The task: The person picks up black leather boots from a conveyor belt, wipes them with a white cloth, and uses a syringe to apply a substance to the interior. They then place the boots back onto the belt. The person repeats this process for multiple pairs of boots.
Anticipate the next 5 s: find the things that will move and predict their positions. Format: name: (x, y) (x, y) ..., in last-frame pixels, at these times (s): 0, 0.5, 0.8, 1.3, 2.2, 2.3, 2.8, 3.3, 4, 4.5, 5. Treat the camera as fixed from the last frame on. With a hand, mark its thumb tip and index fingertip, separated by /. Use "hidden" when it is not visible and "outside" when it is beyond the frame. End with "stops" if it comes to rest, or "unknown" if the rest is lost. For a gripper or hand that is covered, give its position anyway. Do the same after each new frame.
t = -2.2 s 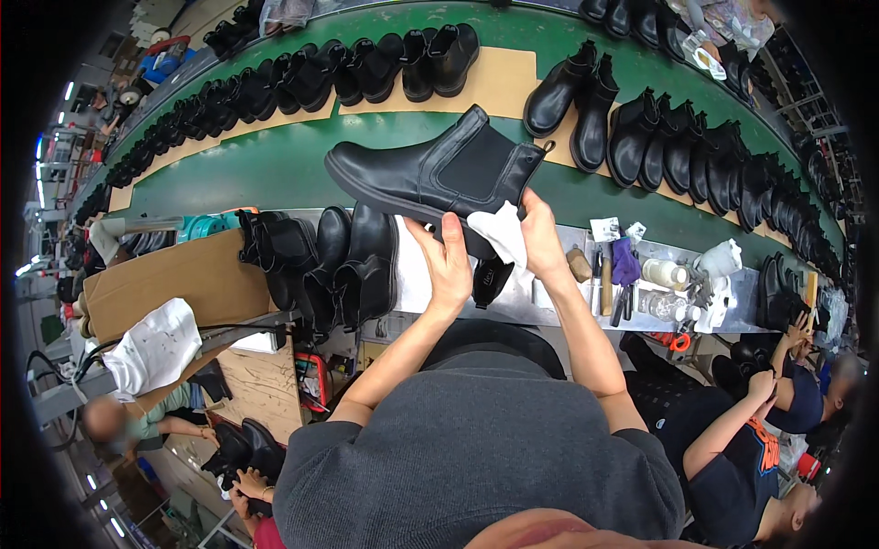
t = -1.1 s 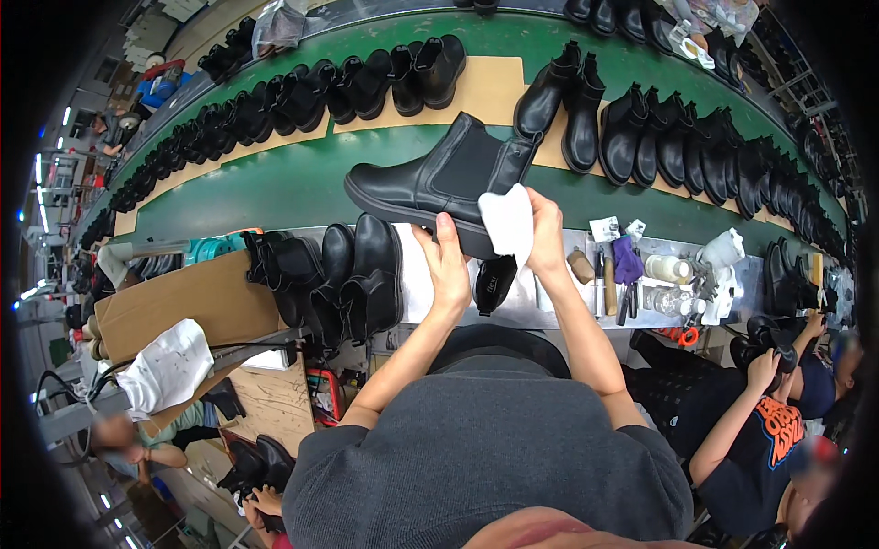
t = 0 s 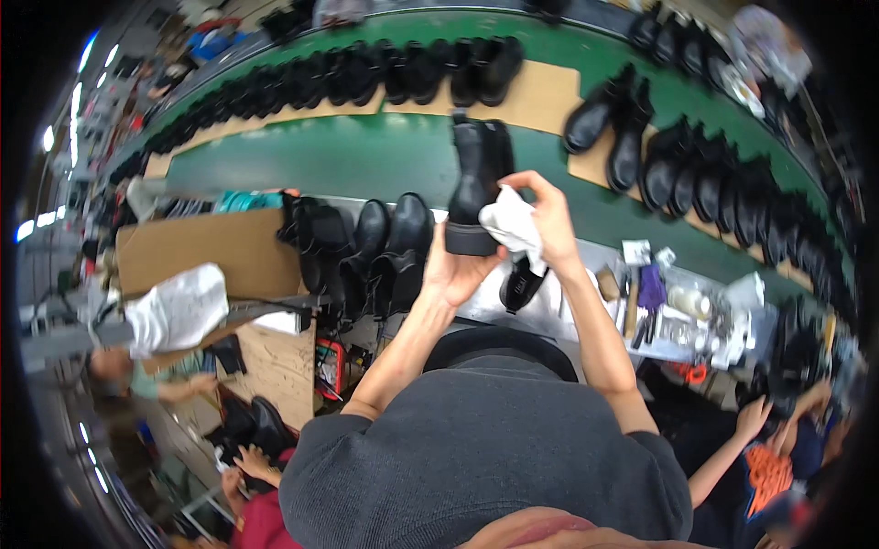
black leather boot: (477, 185) (484, 228) (493, 248) (489, 241) stops
black leather boot: (522, 283) (522, 283) (522, 283) (522, 283) (522, 283) (522, 283) (522, 283) (536, 247) (574, 268) (582, 264) (534, 244)
white cloth: (512, 224) (523, 230) (550, 220) (547, 228) (536, 231) (539, 233) (599, 230) (627, 323) (608, 302) (619, 285) (578, 272)
left hand: (441, 211)/(484, 209) (456, 234)/(484, 233) (465, 269)/(483, 274) (178, 349)/(162, 367) (165, 356)/(160, 353) (171, 358)/(161, 355) (350, 286)/(346, 267) (512, 310)/(514, 297) (607, 207)/(603, 213) (613, 210)/(610, 217) (546, 187)/(541, 187)
right hand: (502, 208)/(503, 189) (505, 215)/(506, 208) (528, 201)/(528, 195) (549, 212)/(543, 196) (533, 213)/(529, 201) (535, 217)/(532, 202) (597, 212)/(597, 192) (645, 294)/(640, 276) (599, 294)/(598, 275) (607, 283)/(604, 277) (569, 261)/(554, 250)

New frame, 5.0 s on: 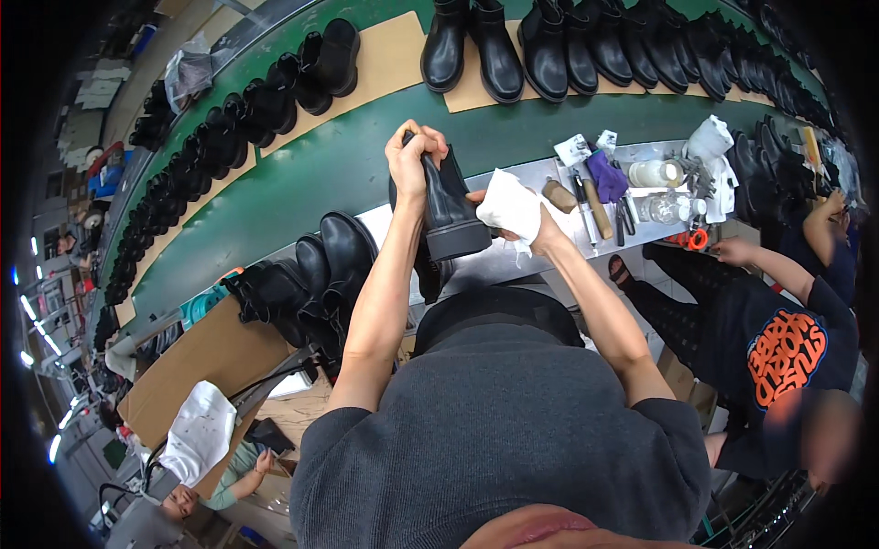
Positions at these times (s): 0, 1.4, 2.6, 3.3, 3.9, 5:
black leather boot: (430, 274) (420, 206) (393, 246) (417, 233) (405, 237) (366, 40)
black leather boot: (448, 206) (474, 213) (447, 232) (471, 250) (450, 230) (390, 7)
white cloth: (510, 207) (594, 190) stops
purple cleaning pad: (606, 177) (606, 177) (606, 177) (621, 166) (393, 177) hidden
left hand: (429, 143)/(423, 146) (448, 231)/(437, 226) (405, 276)/(417, 268) (432, 243)/(442, 241) (429, 229)/(440, 229) (375, 29)/(363, 33)
right hand: (493, 203)/(473, 199) (499, 208)/(496, 200) (529, 240)/(533, 206) (623, 153)/(624, 149) (406, 160)/(401, 156) (468, 21)/(466, 6)

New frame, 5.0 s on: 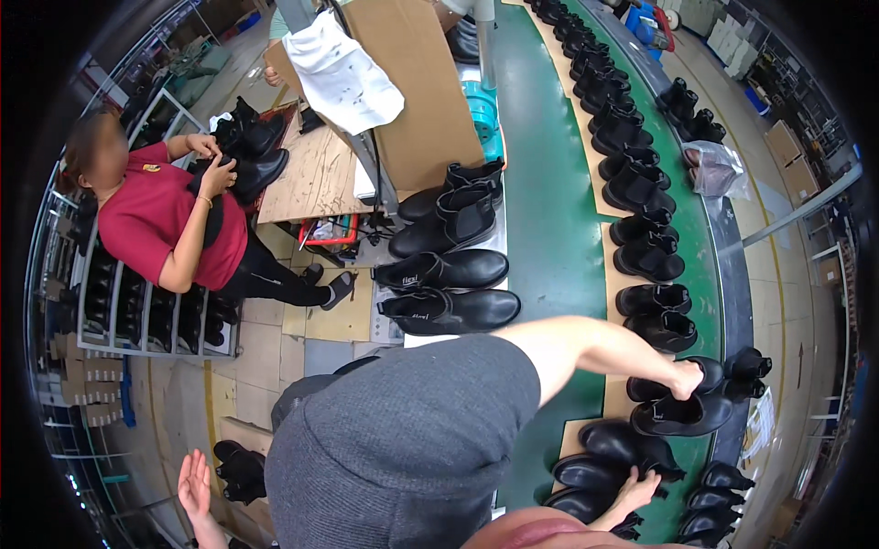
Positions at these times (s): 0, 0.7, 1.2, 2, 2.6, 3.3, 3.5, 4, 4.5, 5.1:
black leather boot: (665, 382) (650, 355) stops
black leather boot: (681, 414) (646, 394) stops
black leather boot: (625, 446) (625, 446) (625, 446) (625, 446) (625, 446) (623, 435) (624, 436) (531, 393) (478, 374) (490, 404)
black leather boot: (597, 474) (597, 474) (597, 474) (597, 474) (597, 474) (595, 460) (595, 461) (480, 423) (476, 415) (490, 447)
left hand: (669, 396)/(672, 383) (481, 196)/(480, 161) (270, 11)/(324, 15) (265, 28)/(303, 27) (237, 56)/(234, 45) (468, 415)/(473, 411) (490, 370)/(494, 369) (573, 369)/(584, 332) (502, 359)/(486, 365) (504, 373)/(508, 378)
right hand: (637, 470)/(651, 473) (635, 457)/(667, 461) (632, 463)/(655, 464) (598, 485)/(618, 485) (580, 487)/(600, 487) (634, 456)/(658, 455) (628, 460)/(636, 459) (501, 430)/(506, 431) (478, 439)/(470, 430) (487, 469)/(474, 444)

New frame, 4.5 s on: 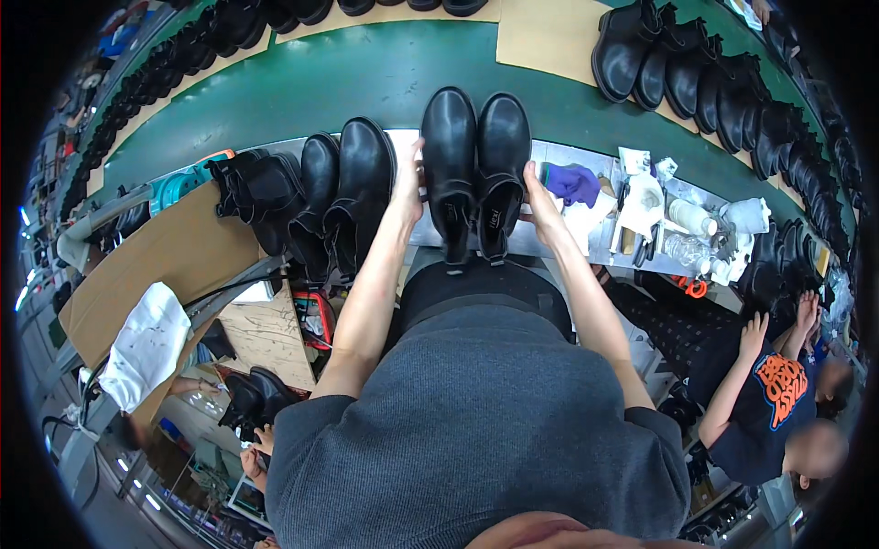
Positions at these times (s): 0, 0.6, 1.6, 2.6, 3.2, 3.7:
black leather boot: (449, 165) (476, 154) (451, 127) (469, 136) (450, 67) (444, 72)
black leather boot: (503, 167) (537, 156) (534, 122) (556, 125) (526, 68) (513, 69)
left hand: (419, 140)/(437, 156) (418, 141)/(442, 133) (410, 135)/(450, 114) (414, 132)/(431, 115) (406, 102)/(452, 95) (402, 108)/(441, 111)
right hand: (526, 169)/(520, 177) (560, 163)/(531, 175) (570, 153)/(565, 131) (571, 133)/(592, 134) (574, 89)/(546, 93) (558, 91)/(529, 112)

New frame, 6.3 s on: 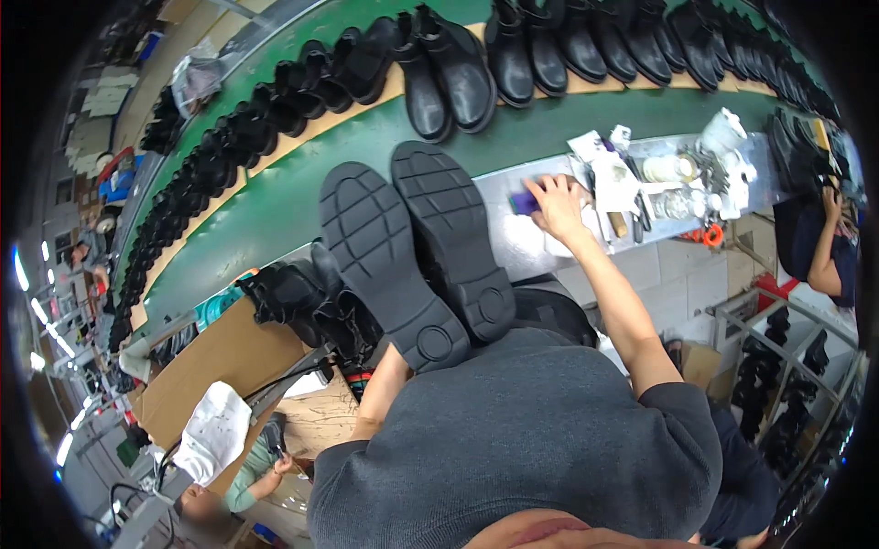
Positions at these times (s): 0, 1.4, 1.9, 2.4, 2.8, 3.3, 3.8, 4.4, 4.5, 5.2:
purple cleaning pad: (525, 202) (426, 113) (320, 96) (561, 167) (561, 185) stops
black leather boot: hidden hidden hidden (380, 237) (380, 221) (335, 154) (395, 74) (402, 69) stops
black leather boot: hidden hidden hidden (430, 254) (428, 173) (427, 101) (427, 55) (439, 57) stops
black leather boot: (423, 85) (423, 85) (423, 85) (423, 85) (423, 85) (410, 78) (494, 112) (437, 230) stops
black leather boot: (461, 71) (461, 71) (461, 71) (461, 71) (461, 71) (451, 91) (549, 108) (479, 188) stops
flat brown stick: hidden hidden hidden hidden hidden hidden hidden (560, 232) (540, 227) (548, 223)
right hand: (537, 207)/(535, 183) (431, 146)/(452, 136) (337, 126)/(358, 109) (545, 174)/(567, 166) (430, 85)/(446, 37) (437, 65)/(448, 54) (534, 143)/(552, 125) (561, 246)/(593, 235) (553, 259)/(577, 255) (565, 266)/(566, 255)

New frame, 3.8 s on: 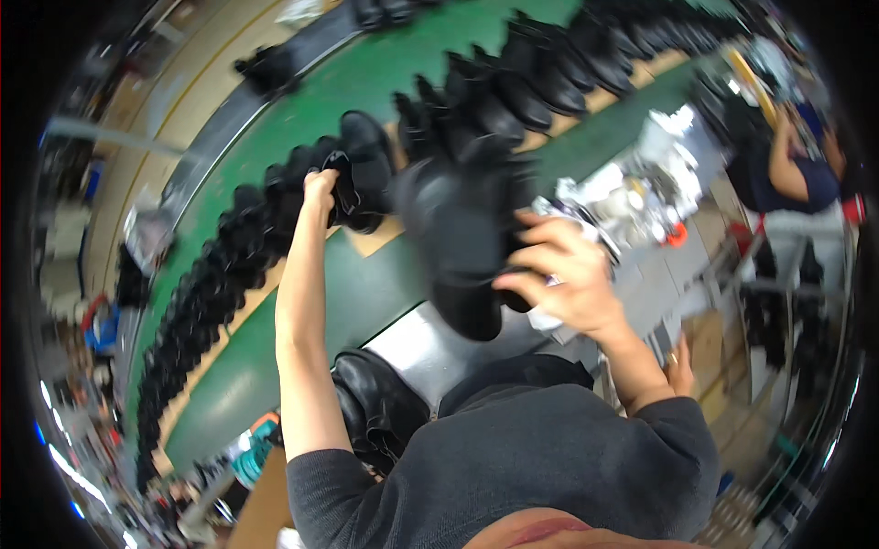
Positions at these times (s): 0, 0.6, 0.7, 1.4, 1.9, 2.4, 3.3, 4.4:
black leather boot: (456, 247) (430, 345) stops
black leather boot: (505, 226) (457, 296) stops
flat brown stick: hidden (541, 313) (521, 308) (528, 303) (546, 248) (500, 366) (439, 488) hidden
left hand: (338, 170)/(335, 173) (412, 282)/(392, 253) (415, 280)/(395, 255) (454, 322)/(437, 294) (487, 336)/(477, 309) (532, 347)/(524, 328) (448, 497)/(450, 496) (441, 448)/(438, 446)
right hand: (503, 283)/(516, 262) (546, 326)/(572, 304) (541, 334)/(562, 320) (554, 335)/(552, 325) (567, 285)/(568, 275) (596, 280)/(604, 277) (473, 428)/(455, 426) (432, 330)/(427, 271)

